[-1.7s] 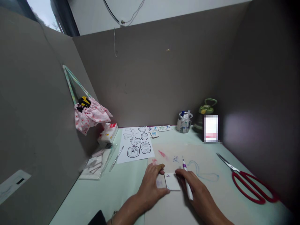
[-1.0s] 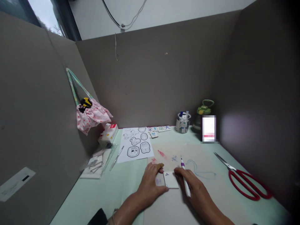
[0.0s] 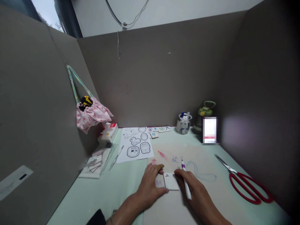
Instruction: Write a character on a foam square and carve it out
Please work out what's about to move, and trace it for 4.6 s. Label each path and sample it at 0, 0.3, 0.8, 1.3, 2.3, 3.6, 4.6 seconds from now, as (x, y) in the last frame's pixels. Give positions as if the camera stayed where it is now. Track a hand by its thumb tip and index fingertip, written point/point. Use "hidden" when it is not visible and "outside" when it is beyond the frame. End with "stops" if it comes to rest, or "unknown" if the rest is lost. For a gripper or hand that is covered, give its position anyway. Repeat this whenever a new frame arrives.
left hand: (166, 190)/(164, 168) (166, 191)/(164, 168) (167, 192)/(164, 168) (166, 192)/(164, 167) (166, 191)/(164, 168) (166, 191)/(165, 168) (104, 159)/(102, 152)

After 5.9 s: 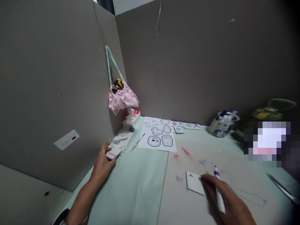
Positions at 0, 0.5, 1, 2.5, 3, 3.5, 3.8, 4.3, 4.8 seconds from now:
white marker with purple tip: (219, 189) (218, 188) (218, 189) (195, 126) (199, 126) (213, 148) (226, 174) (236, 180) (234, 180)
blank white foam square: (113, 153) (104, 149) (108, 147) (153, 167) (153, 167) (153, 167) (155, 170) (149, 167) (152, 168)
left hand: (115, 155)/(107, 142) (110, 151)/(98, 139) (112, 150)/(98, 138) (151, 174)/(149, 155) (152, 173)/(149, 155) (155, 175)/(150, 155) (157, 182)/(150, 155) (150, 175)/(144, 153) (153, 181)/(146, 151)
right hand: (208, 188)/(203, 178) (208, 188)/(202, 179) (208, 187)/(202, 178) (187, 127)/(190, 124) (188, 126)/(192, 123) (200, 149)/(202, 144) (211, 173)/(212, 166) (221, 180)/(221, 171) (221, 181)/(220, 172)

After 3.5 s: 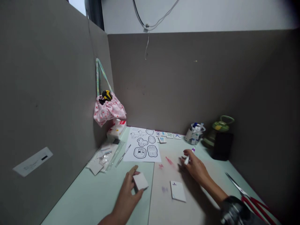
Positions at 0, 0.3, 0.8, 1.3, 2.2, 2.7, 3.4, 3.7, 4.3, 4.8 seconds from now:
white marker with purple tip: (190, 156) (200, 178) (208, 182) stops
blank white foam square: (141, 181) (143, 184) (137, 180) (140, 182) (141, 183) (142, 155) (124, 180) stops
left hand: (143, 190)/(137, 168) (145, 197)/(138, 168) (138, 191)/(132, 166) (141, 197)/(133, 165) (143, 200)/(135, 167) (142, 146)/(139, 140) (123, 190)/(119, 166) stops
right hand: (181, 157)/(182, 153) (190, 179)/(191, 172) (197, 184)/(197, 176) (197, 185)/(196, 177) stops

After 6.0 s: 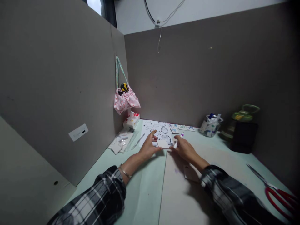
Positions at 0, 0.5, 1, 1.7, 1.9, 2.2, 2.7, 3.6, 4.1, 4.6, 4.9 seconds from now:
white marker with purple tip: (178, 141) (168, 131) (191, 121) (233, 137) (227, 138) (220, 131) (216, 138) (210, 152) (212, 161) (213, 162) (213, 172)
blank white foam square: (163, 144) (159, 151) (152, 137) (181, 153) stops
paper sheet with cartoon drawings: (157, 133) (155, 132) (166, 130) (199, 123) (194, 126) (186, 121) (182, 110) (177, 116) (175, 119) stops
left hand: (161, 149)/(156, 131) (158, 156)/(153, 136) (151, 141)/(143, 127) (177, 140)/(177, 135) (174, 134)/(175, 131) (174, 116)/(173, 108) (169, 111)/(168, 108) unknown
right hand: (171, 143)/(173, 139) (164, 131)/(166, 129) (182, 118)/(183, 118) (225, 129)/(225, 128) (219, 130)/(219, 128) (211, 125)/(211, 124) unknown

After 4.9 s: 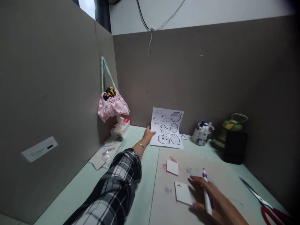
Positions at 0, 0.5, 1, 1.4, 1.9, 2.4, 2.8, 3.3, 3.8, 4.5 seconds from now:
white marker with purple tip: (206, 191) (202, 194) (202, 193) (201, 194) (200, 194) (207, 192) stops
left hand: (154, 127)/(153, 126) (154, 125)/(151, 124) (179, 131)/(178, 127) (184, 193)/(191, 172) outside outside outside outside outside outside
right hand: (194, 201)/(191, 180) (192, 204)/(189, 183) (190, 203)/(188, 185) (190, 204)/(187, 187) (189, 203)/(187, 189) (195, 200)/(192, 183) stops

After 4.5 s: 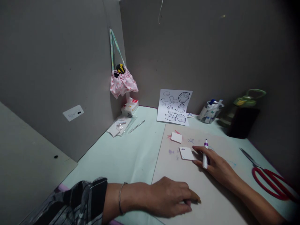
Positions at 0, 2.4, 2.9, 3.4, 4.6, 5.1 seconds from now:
white marker with purple tip: (205, 154) (178, 116) (180, 116) (210, 146) (214, 160) (211, 162)
white foam square with purple strokes: (187, 154) (169, 117) (171, 117) (190, 148) (191, 154) (190, 154)
right hand: (194, 159)/(193, 149) (172, 116)/(172, 114) (174, 116)/(174, 115) (196, 151)/(199, 148) (199, 152)/(199, 156) (195, 154)/(196, 158)

